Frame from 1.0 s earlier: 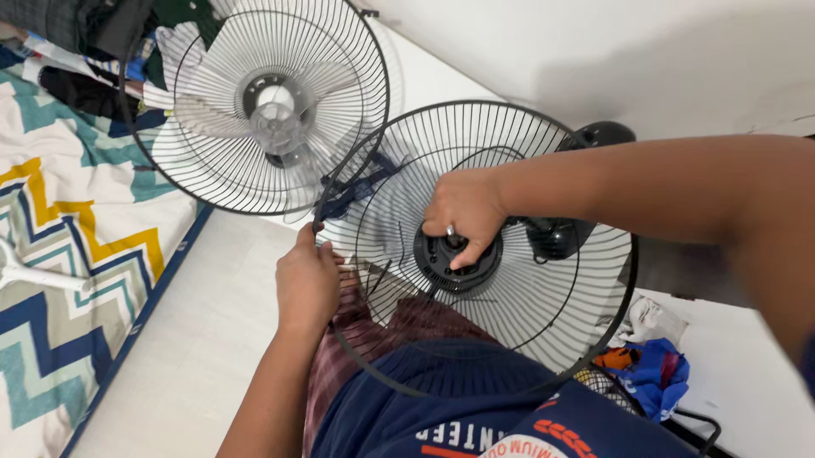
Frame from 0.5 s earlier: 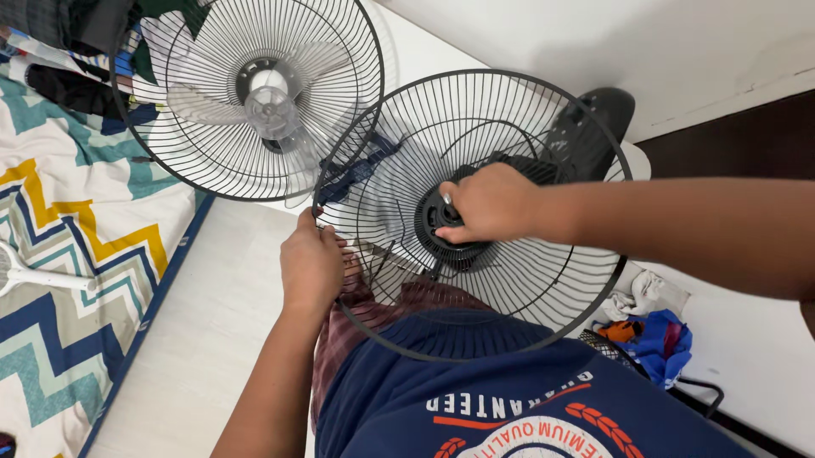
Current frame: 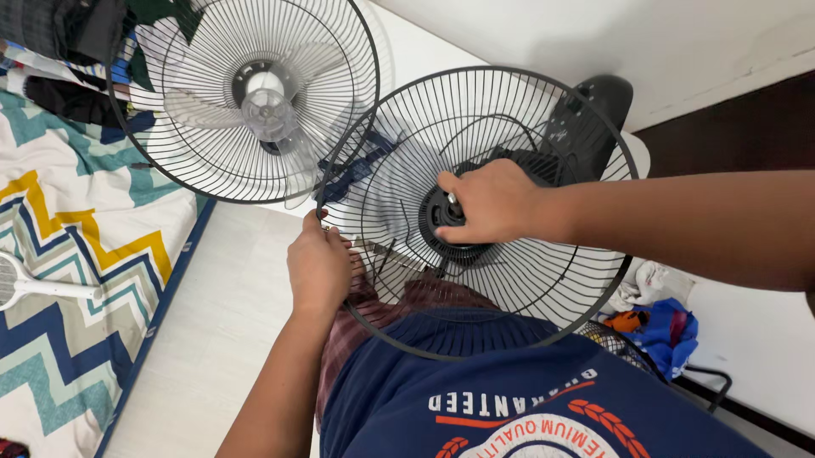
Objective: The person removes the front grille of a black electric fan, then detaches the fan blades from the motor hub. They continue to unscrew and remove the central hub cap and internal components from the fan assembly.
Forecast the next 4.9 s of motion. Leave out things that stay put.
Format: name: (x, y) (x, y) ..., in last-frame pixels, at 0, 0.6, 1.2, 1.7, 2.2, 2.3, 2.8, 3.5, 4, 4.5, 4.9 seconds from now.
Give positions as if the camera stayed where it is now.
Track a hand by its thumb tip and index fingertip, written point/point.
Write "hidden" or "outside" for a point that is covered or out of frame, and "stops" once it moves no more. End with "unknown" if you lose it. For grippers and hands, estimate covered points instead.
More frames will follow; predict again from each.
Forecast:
black plastic grille lock nut: (453, 211) (457, 226) (462, 224) (462, 216) (459, 217) (458, 217) (450, 221) (451, 226) (450, 228) (456, 216) (466, 213)
black fan with wire rear grille: (466, 216) (471, 227) (474, 228) (476, 221) (472, 222) (472, 221) (464, 228) (467, 231) (466, 232) (474, 222) (485, 223)
left hand: (334, 231)/(323, 216) (335, 235)/(328, 218) (335, 235)/(327, 220) (346, 239)/(328, 224) (348, 243)/(328, 223) (349, 243)/(329, 223) (455, 252)/(413, 208) (452, 242)/(431, 220) (444, 246)/(431, 226) (457, 246)/(445, 200) (447, 237)/(478, 203)
right hand: (443, 235)/(457, 194) (450, 243)/(448, 205) (465, 246)/(451, 212) (431, 234)/(490, 209) (444, 230)/(459, 199) (443, 231)/(458, 204) (461, 248)/(460, 202) (453, 254)/(479, 210) (455, 254)/(481, 216) (484, 207)/(502, 161) (574, 135)/(616, 108)

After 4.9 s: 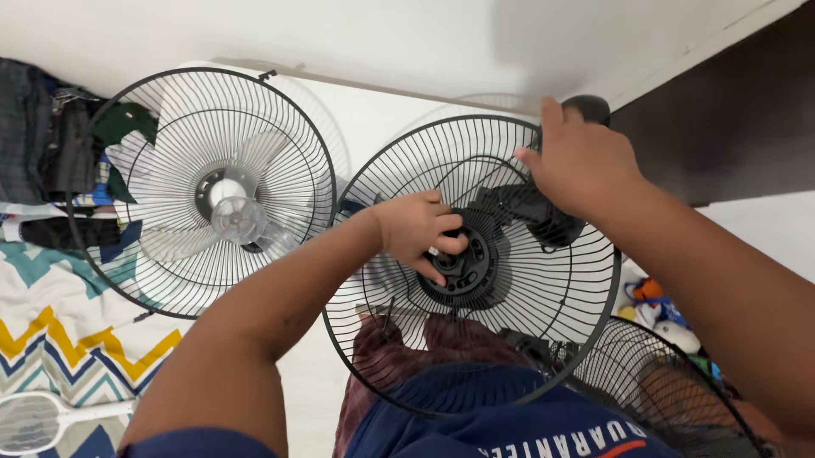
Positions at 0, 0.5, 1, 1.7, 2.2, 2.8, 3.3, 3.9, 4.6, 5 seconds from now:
black plastic grille lock nut: (447, 256) (461, 259) (464, 263) (466, 265) (464, 265) (466, 261) (457, 251) (470, 257) stops
black fan with wire rear grille: (467, 261) (480, 263) (483, 268) (487, 269) (487, 268) (487, 262) (474, 250) (485, 257) (485, 256) (485, 250)
left hand: (436, 284)/(455, 242) (462, 280)/(468, 245) (446, 282)/(469, 243) (468, 287)/(466, 249) (475, 286)/(470, 247) (488, 268)/(461, 252) (476, 247)/(446, 251) (464, 279)/(487, 244) (471, 277)/(477, 240) (480, 271)/(466, 238)
right hand: (522, 155)/(553, 115) (540, 129)/(554, 136) (534, 135)/(549, 134) (531, 137)/(549, 142) (528, 134)/(549, 141) (525, 133)/(546, 140) (528, 130)/(547, 137) (526, 121)/(547, 128) stops

